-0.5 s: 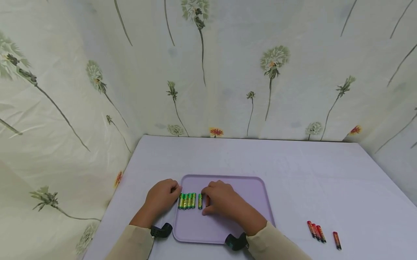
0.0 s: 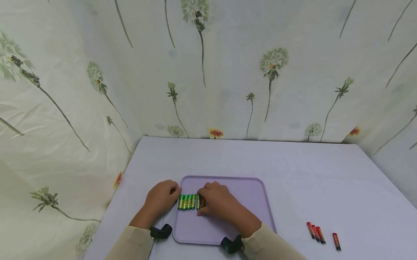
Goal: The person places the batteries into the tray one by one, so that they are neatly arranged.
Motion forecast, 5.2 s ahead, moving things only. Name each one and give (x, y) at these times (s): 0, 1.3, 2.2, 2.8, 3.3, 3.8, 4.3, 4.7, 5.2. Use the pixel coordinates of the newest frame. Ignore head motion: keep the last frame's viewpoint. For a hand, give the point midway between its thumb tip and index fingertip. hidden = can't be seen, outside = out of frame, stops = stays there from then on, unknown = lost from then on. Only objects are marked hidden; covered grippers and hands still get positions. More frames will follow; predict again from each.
right hand: (207, 202) (205, 202) (209, 199) (232, 197) (266, 200) (293, 206) (319, 220) (320, 226) (321, 232)

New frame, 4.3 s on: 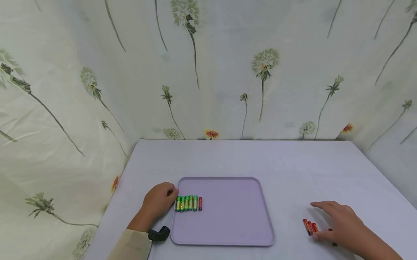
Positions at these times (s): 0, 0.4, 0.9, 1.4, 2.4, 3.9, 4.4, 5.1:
red and black battery: (316, 231) (316, 231) (316, 231) (317, 231) (312, 219) (273, 202) (258, 201) (243, 201)
right hand: (314, 217) (315, 222) (316, 228) (316, 227) (310, 218) (274, 201) (260, 200) (247, 204)

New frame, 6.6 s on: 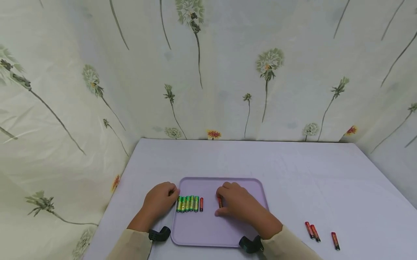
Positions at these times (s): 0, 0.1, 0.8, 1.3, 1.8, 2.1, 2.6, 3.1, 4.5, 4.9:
red and black battery: (220, 202) (218, 202) (209, 202) (204, 202) stops
right hand: (225, 205) (224, 205) (215, 204) (210, 205) (208, 205) (208, 205) (207, 205) (209, 205) (259, 186) (277, 189)

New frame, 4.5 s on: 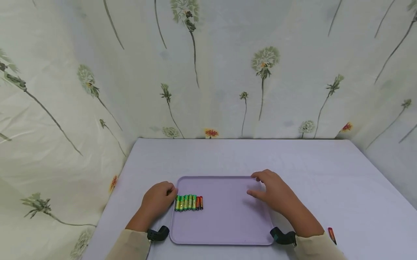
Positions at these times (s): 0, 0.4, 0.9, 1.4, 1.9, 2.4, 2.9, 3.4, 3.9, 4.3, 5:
red and black battery: (306, 225) (306, 225) (306, 225) (306, 225) (306, 225) (306, 225) (308, 225) (307, 224) (306, 222) (305, 221) (298, 213)
right hand: (256, 183) (274, 186) (288, 194) (299, 203) (303, 212) (305, 217) (309, 224) (307, 222) (307, 222) (305, 220) (299, 213)

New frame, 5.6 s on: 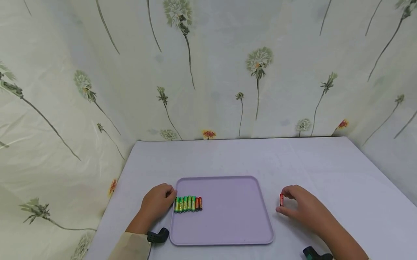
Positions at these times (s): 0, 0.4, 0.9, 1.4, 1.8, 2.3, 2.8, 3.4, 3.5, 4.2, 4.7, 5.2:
red and black battery: (281, 200) (267, 197) (249, 194) (235, 195) (224, 196) (216, 203) (210, 203) (203, 203) stops
right hand: (283, 202) (270, 196) (252, 195) (240, 198) (230, 199) (222, 204) (216, 204) (209, 204) (209, 203) (209, 202) (208, 201) (214, 197)

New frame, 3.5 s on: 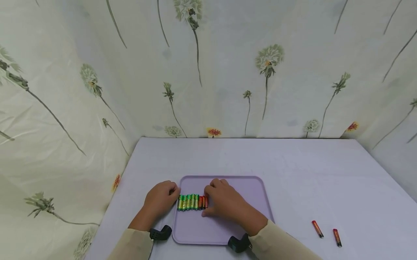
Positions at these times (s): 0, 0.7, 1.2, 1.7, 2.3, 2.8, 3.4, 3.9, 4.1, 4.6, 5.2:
right hand: (213, 203) (213, 202) (212, 201) (219, 197) (238, 188) (263, 186) (289, 197) (311, 216) (316, 223) (317, 229) (319, 229)

